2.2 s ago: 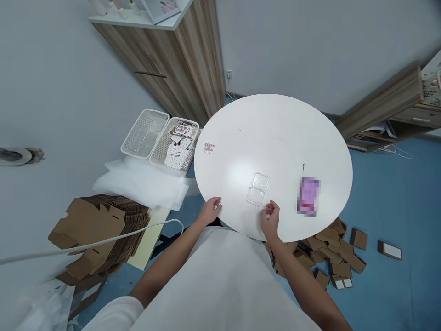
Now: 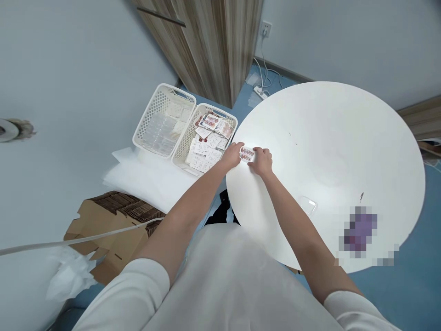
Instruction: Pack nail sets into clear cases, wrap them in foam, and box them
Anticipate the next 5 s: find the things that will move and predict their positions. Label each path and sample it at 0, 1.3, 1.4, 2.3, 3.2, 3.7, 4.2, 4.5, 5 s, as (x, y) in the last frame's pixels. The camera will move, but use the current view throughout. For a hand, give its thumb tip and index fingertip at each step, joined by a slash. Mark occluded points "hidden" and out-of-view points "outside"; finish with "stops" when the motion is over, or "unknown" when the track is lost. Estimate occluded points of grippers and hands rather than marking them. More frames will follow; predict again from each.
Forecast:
clear plastic hinged case: (307, 207) (307, 207) (307, 207) (307, 207) (307, 207) (299, 216) (305, 229) (305, 229) (310, 235)
card of press-on nails: (247, 154) (280, 221) (285, 225) (297, 222) (297, 223) (297, 225) (302, 240) (302, 241) (307, 249)
left hand: (239, 158)/(244, 146) (267, 221)/(282, 208) (273, 226)/(287, 213) (287, 228)/(295, 213) (286, 229)/(293, 211) (290, 224)/(292, 224) (299, 239)/(296, 231) (300, 241)/(297, 231) (302, 245)/(299, 235)
right hand: (249, 163)/(254, 151) (280, 232)/(292, 218) (286, 236)/(298, 222) (298, 233)/(305, 218) (299, 233)/(308, 218) (299, 236)/(304, 220) (311, 252)/(313, 235) (330, 237)/(321, 227) (342, 239)/(334, 226)

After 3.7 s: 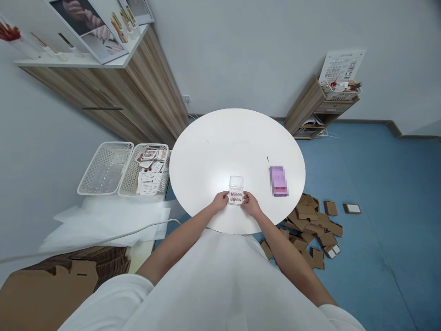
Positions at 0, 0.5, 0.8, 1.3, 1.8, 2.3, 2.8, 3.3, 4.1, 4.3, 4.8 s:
left hand: (230, 197)/(233, 198) (229, 199)/(231, 197) (228, 198)/(230, 197) (230, 201)/(232, 198) (231, 197)/(232, 195) (232, 196)/(235, 194) (237, 198)/(237, 193) (237, 198)/(235, 189) (234, 198)/(231, 196) (234, 197)/(231, 195) (233, 202)/(230, 190)
right hand: (243, 205)/(243, 192) (242, 204)/(243, 194) (248, 187)/(245, 186) (248, 181)/(246, 178) (247, 194)/(245, 189) (247, 201)/(244, 192) (248, 199)/(245, 192) (248, 196)/(248, 192) (246, 196)/(249, 194) (246, 196)/(249, 194) (246, 199)/(251, 189)

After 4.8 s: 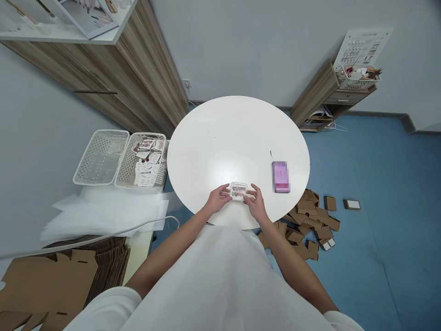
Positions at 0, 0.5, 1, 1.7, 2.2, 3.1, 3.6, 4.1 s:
clear plastic hinged case: (238, 191) (234, 192) (214, 186) (190, 169) stops
card of press-on nails: (238, 191) (234, 194) (214, 186) (190, 170) hidden hidden (190, 169) (190, 169)
white foam sheet: hidden hidden hidden hidden hidden hidden (106, 216) (96, 219)
left hand: (231, 198)/(229, 185) (230, 204)/(229, 182) (209, 195)/(209, 178) (184, 177)/(186, 162) (184, 178)/(185, 162) (170, 204)/(166, 196) (136, 234)/(128, 231) (125, 230)/(117, 225)
right hand: (245, 196)/(251, 185) (240, 203)/(239, 189) (220, 194)/(217, 182) (195, 177)/(193, 166) (196, 178)/(193, 165) (188, 197)/(184, 193) (154, 220)/(149, 214) (119, 226)/(121, 218)

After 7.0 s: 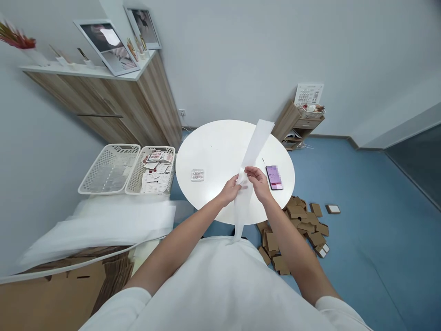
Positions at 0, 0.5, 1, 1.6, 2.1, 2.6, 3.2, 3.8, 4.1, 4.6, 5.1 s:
clear plastic hinged case: (198, 176) (198, 176) (198, 176) (198, 176) (198, 176) (198, 176) (197, 174) (218, 178) (237, 188) stops
card of press-on nails: (198, 176) (198, 176) (198, 176) (198, 176) (198, 176) (198, 176) (197, 174) (218, 179) (237, 189) hidden hidden
white foam sheet: (246, 173) (246, 175) (238, 183) (238, 181) (236, 180) (233, 177) stops
left hand: (245, 186)/(244, 173) (247, 172)/(248, 172) (232, 177)/(228, 173) (227, 183)/(225, 174) (228, 204)/(227, 192) (226, 204)/(226, 192) (189, 175)/(188, 173) (209, 177)/(211, 176) (228, 185)/(229, 185) (230, 190)/(231, 189) (227, 215)/(227, 209)
right hand: (250, 177)/(247, 169) (249, 176)/(251, 171) (251, 174)/(253, 170) (251, 193)/(251, 184) (249, 203)/(245, 194) (248, 201)/(244, 192) (206, 182)/(206, 173) (225, 187)/(224, 176) (248, 197)/(244, 186) (247, 200)/(242, 189) (250, 216)/(248, 212)

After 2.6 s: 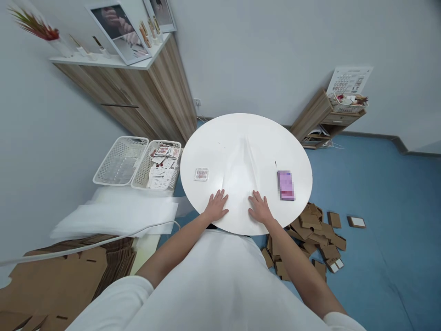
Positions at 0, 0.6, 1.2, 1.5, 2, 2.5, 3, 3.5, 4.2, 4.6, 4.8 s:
clear plastic hinged case: (201, 174) (201, 174) (220, 181) (240, 195) (240, 196) (240, 199) (240, 199) hidden hidden hidden hidden
card of press-on nails: (201, 174) (201, 174) (222, 182) (240, 195) hidden hidden hidden hidden hidden hidden hidden
left hand: (227, 210)/(229, 197) (192, 175)/(191, 172) (211, 180)/(214, 178) (231, 191)/(233, 189) (233, 196)/(234, 194) (226, 222)/(228, 216) (227, 210)/(228, 212) (233, 206)/(234, 197) (233, 211)/(239, 201) (231, 221)/(238, 205) (232, 219)/(235, 211)
right hand: (252, 210)/(248, 199) (208, 185)/(209, 174) (227, 193)/(227, 180) (251, 207)/(248, 194) (250, 210)/(246, 196) (252, 227)/(249, 222) (254, 217)/(251, 219) (255, 200)/(254, 199) (242, 211)/(241, 200) (243, 221)/(240, 209) (244, 220)/(241, 212)

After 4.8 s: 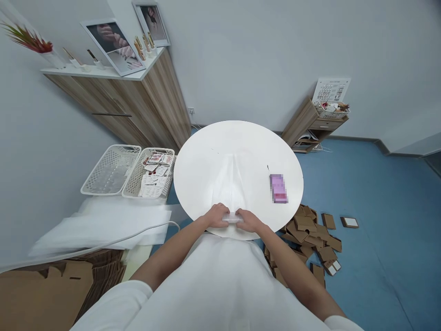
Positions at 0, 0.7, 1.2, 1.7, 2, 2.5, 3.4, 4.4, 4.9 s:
left hand: (226, 224)/(230, 216) (223, 203)/(225, 196) (225, 216)/(230, 204) (225, 217)/(228, 214) (226, 206)/(227, 200) (226, 211)/(228, 197) (224, 205)/(222, 199) (228, 219)/(232, 205) (235, 217)/(237, 203)
right hand: (239, 225)/(236, 217) (242, 200)/(241, 194) (237, 216)/(234, 206) (235, 218)/(236, 215) (239, 205)/(237, 205) (235, 216)/(234, 204) (239, 203)/(240, 201) (245, 205)/(257, 201) (247, 199)/(247, 199)

